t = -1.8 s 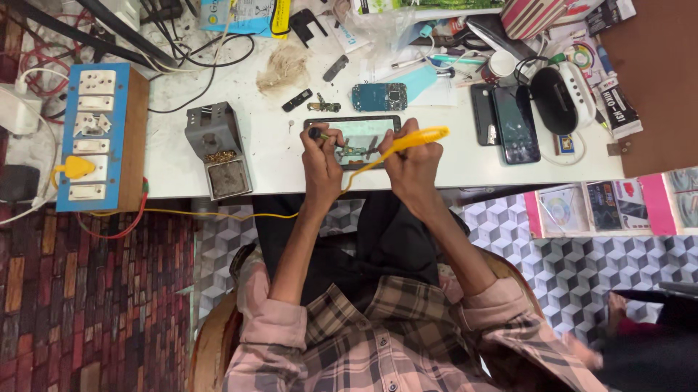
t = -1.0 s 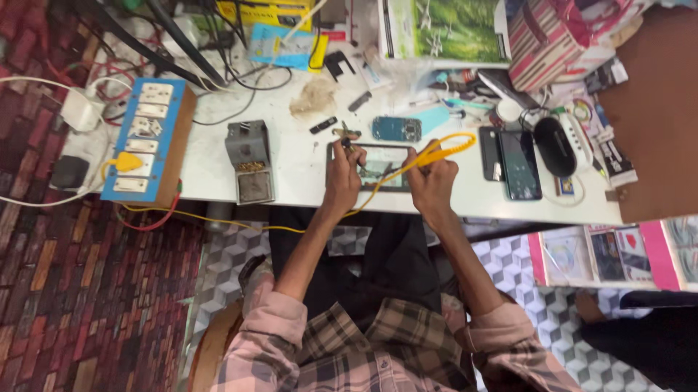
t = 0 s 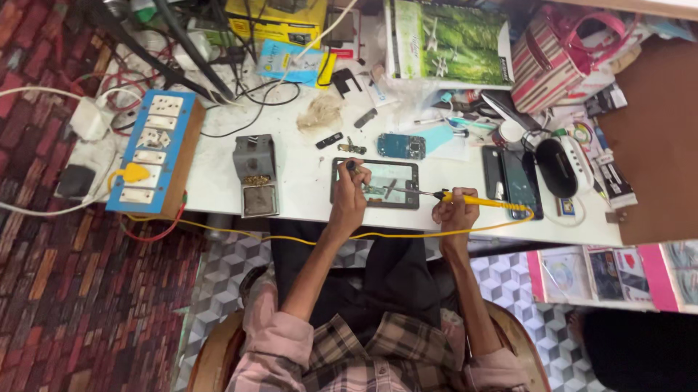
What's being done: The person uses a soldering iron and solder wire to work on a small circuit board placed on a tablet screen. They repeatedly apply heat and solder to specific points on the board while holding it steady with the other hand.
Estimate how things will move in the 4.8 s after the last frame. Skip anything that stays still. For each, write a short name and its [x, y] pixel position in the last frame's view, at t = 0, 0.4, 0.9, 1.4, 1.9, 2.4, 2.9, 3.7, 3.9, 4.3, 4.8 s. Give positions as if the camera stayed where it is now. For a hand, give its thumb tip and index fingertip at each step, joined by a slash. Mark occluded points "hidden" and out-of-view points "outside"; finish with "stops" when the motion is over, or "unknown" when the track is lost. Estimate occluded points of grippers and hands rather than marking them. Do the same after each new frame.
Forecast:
left hand: [358, 177]/[359, 166] [352, 176]/[353, 168] [344, 173]/[346, 170] [343, 170]/[342, 167] [344, 171]/[347, 169] [340, 172]/[343, 167] [342, 172]/[345, 169] stops
right hand: [459, 190]/[455, 196] [457, 195]/[455, 203] [453, 194]/[453, 203] [457, 197]/[456, 205] [458, 195]/[456, 205] [475, 189]/[464, 192] [470, 196]/[459, 200] stops

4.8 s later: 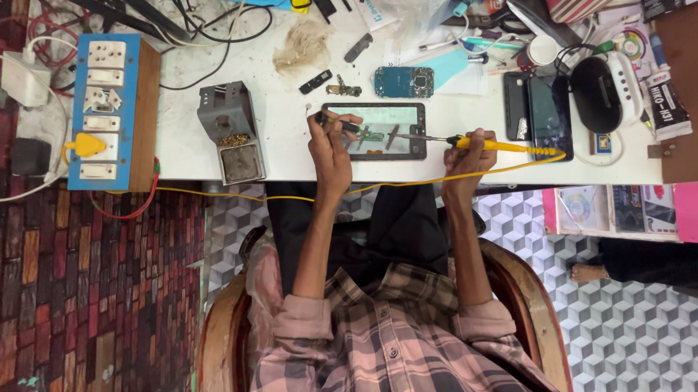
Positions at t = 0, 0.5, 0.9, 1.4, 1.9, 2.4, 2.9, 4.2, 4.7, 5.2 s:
yellow soldering iron: [473, 144] [467, 143] [467, 143] [462, 141] [462, 142] [464, 141] [462, 142] [455, 145] [446, 138] [453, 121]
right hand: [483, 131]/[471, 140] [475, 130]/[464, 139] [475, 127]/[463, 136] [470, 128]/[457, 135] [470, 130]/[459, 136] [471, 129]/[459, 136] [469, 131]/[457, 137] [452, 128]/[450, 140] [424, 122]/[429, 138] [438, 103]/[444, 119]

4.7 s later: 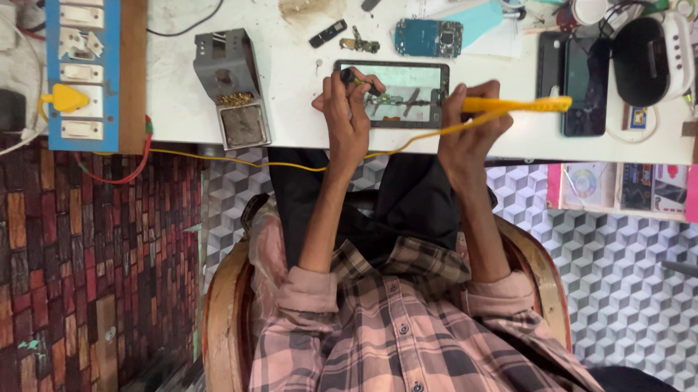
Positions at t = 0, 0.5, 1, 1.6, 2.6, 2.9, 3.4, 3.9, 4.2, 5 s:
yellow soldering iron: [480, 105] [490, 86] [486, 91] [481, 90] [479, 102] [522, 101] outside outside [528, 46] [504, 107]
right hand: [458, 85]/[460, 104] [476, 64]/[480, 83] [466, 66]/[478, 94] [462, 75]/[471, 96] [459, 85]/[471, 102] [536, 90]/[515, 93] outside outside [530, 49]/[531, 30] [513, 92]/[501, 98]

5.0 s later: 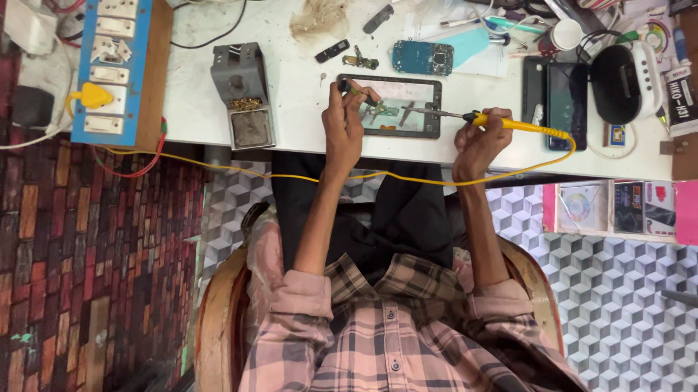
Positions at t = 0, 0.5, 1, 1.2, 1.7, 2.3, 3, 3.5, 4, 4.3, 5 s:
yellow soldering iron: [491, 121] [484, 122] [484, 122] [483, 122] [483, 124] [484, 123] [482, 124] [471, 116] [484, 122] stops
left hand: [357, 91]/[359, 89] [355, 90]/[359, 92] [356, 90]/[356, 86] [357, 91]/[358, 90] [357, 94]/[360, 89] [354, 99]/[358, 82] [352, 100]/[358, 83] [355, 99]/[351, 75] [357, 96]/[360, 84] stops
right hand: [498, 107]/[487, 113] [491, 109]/[484, 118] [491, 109]/[485, 118] [489, 111]/[482, 118] [490, 110]/[483, 119] [490, 111]/[482, 118] [489, 112]/[482, 119] [474, 100]/[474, 112] [493, 111]/[486, 117] stops

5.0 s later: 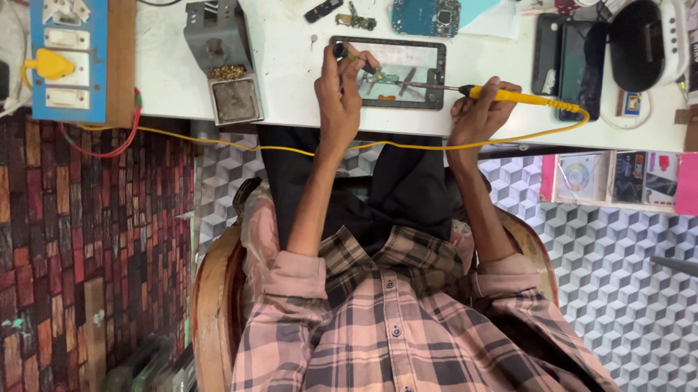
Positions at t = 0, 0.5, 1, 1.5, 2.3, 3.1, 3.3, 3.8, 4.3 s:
yellow soldering iron: [490, 94] [489, 92] [489, 92] [490, 91] [490, 94] [447, 58] [455, 58] [468, 59] [479, 65]
left hand: [354, 56]/[357, 48] [345, 64]/[349, 47] [351, 59]/[355, 51] [346, 59]/[352, 42] [356, 64]/[356, 47] [350, 64]/[343, 34] [347, 61]/[345, 37] [345, 52]/[346, 49] [352, 58]/[352, 49]
right hand: [502, 79]/[494, 87] [499, 78]/[492, 84] [499, 78]/[490, 87] [500, 76]/[491, 84] [500, 80]/[494, 90] [433, 39]/[454, 36] [436, 38]/[449, 47] [449, 44]/[462, 53] [455, 51]/[465, 64]

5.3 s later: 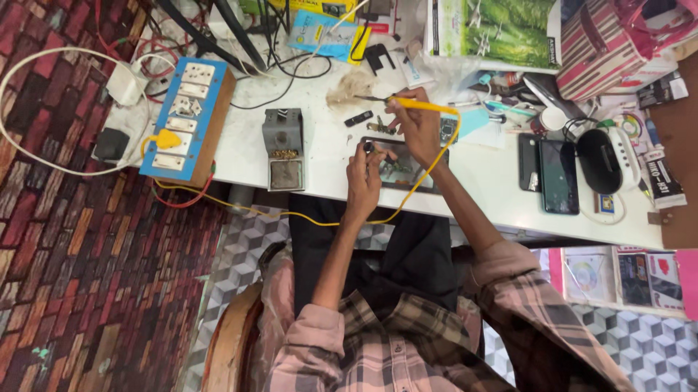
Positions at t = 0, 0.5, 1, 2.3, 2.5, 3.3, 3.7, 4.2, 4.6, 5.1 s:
yellow soldering iron: [409, 103] [497, 158] [498, 172] [481, 180] stops
black and green screwdriver: [376, 152] [371, 150] [355, 146] [362, 153] [367, 151] [365, 151] stops
left hand: [378, 151]/[380, 142] [371, 151]/[371, 148] [358, 144]/[360, 140] [362, 146]/[365, 150] [367, 149]/[370, 149] [364, 149]/[367, 146] [364, 149]/[366, 147] [363, 151]/[365, 147] stops
right hand: [393, 100]/[397, 97] [501, 154]/[491, 148] [504, 171]/[492, 167] [486, 167]/[480, 178] stops

